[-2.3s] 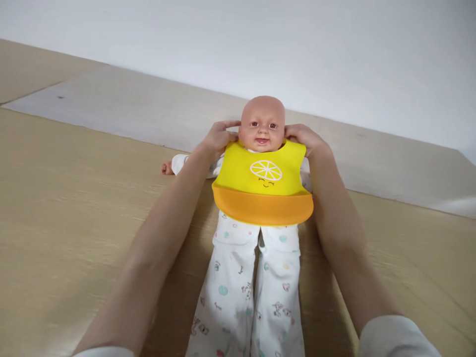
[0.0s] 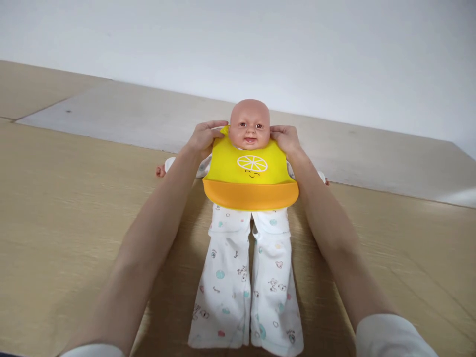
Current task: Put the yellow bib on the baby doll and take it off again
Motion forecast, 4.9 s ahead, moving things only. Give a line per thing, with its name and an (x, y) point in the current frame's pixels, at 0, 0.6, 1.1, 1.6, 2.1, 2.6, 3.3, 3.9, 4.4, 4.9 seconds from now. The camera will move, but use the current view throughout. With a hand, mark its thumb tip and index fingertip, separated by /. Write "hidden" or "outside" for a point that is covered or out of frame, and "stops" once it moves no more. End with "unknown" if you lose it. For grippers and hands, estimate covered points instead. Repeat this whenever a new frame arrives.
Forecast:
left hand: (226, 133)/(229, 125) (226, 144)/(231, 136) (227, 140)/(228, 137) (220, 151)/(220, 150) (204, 160)/(206, 161) (204, 168)/(206, 171) (207, 182)/(206, 194) (214, 190)/(210, 201) stops
right hand: (269, 136)/(263, 133) (266, 145)/(262, 145) unknown

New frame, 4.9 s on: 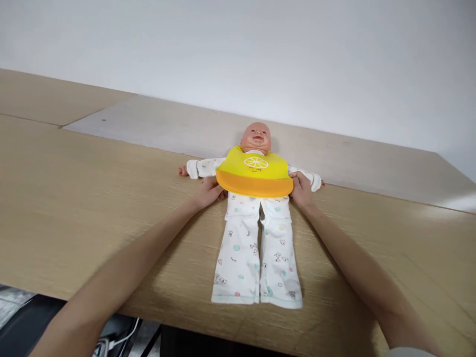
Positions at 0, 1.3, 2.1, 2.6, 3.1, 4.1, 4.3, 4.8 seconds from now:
left hand: (228, 186)/(225, 193) (211, 183)/(210, 176) (216, 195)/(214, 196) (212, 194)/(214, 189) (209, 192)/(211, 187) (214, 194)/(210, 196) stops
right hand: (293, 179)/(289, 180) (300, 186)/(298, 183) (301, 198)/(300, 201) (305, 197)/(304, 196) (249, 323)/(240, 314) (299, 310)/(278, 292) (292, 326)/(280, 319) (230, 308)/(226, 298)

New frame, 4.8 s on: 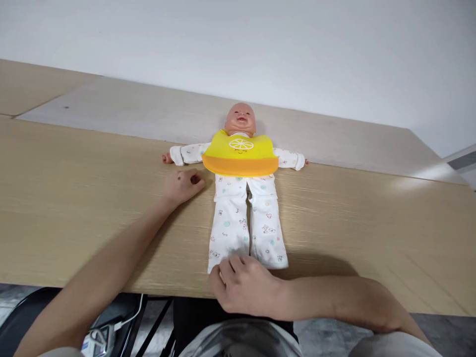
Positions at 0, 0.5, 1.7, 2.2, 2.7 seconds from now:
left hand: (201, 180)/(197, 183) (200, 179)/(197, 182) (175, 150)/(175, 161) unknown
right hand: (222, 274)/(218, 267) (270, 212)/(275, 219) (300, 155)/(306, 164) (306, 157)/(308, 162) (307, 165)/(309, 174)

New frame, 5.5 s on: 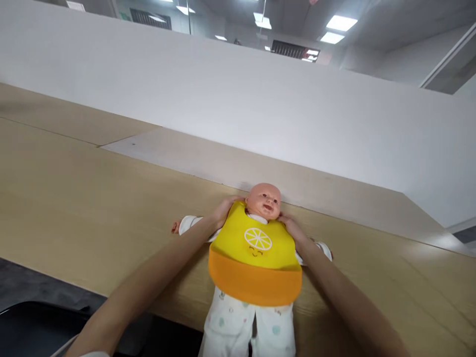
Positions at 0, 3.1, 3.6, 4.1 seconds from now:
yellow bib with orange pocket: (256, 254) (252, 294) (253, 292) (252, 285)
baby doll in white onesie: (253, 308) (245, 328) stops
left hand: (245, 200)/(247, 201) (243, 220)/(244, 212) (241, 226)/(243, 202) (235, 217)/(237, 205)

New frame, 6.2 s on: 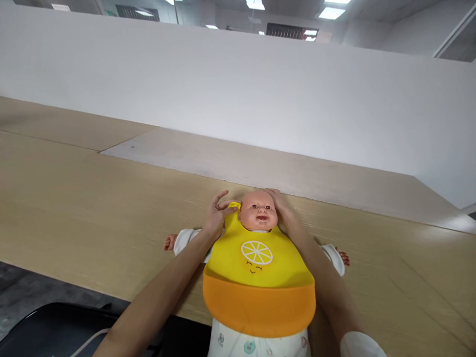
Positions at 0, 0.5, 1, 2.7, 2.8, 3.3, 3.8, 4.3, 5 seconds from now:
yellow bib with orange pocket: (258, 270) (257, 271) (258, 272) (352, 279) (374, 286) (397, 280) (410, 276) stops
left hand: (239, 207)/(228, 193) (227, 212)/(224, 210) (222, 213)/(217, 211) (238, 202)/(235, 206) (239, 202)/(236, 205) (239, 203)/(237, 209) (235, 201)/(235, 210) (230, 240)/(220, 264) (226, 273)/(228, 269)

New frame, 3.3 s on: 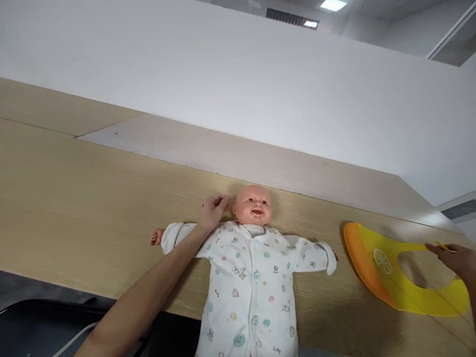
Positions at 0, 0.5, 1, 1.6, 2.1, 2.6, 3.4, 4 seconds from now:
yellow bib with orange pocket: (379, 272) (390, 268) stops
baby doll in white onesie: (250, 307) (250, 307) (250, 307) (250, 316) (255, 307) (258, 252) (252, 199) (254, 199)
left hand: (232, 198)/(230, 204) (228, 196)/(228, 205) (222, 235)/(211, 260) (217, 269)/(219, 264) (231, 243)/(234, 243) (240, 205)/(245, 205) (241, 165)/(240, 168) unknown

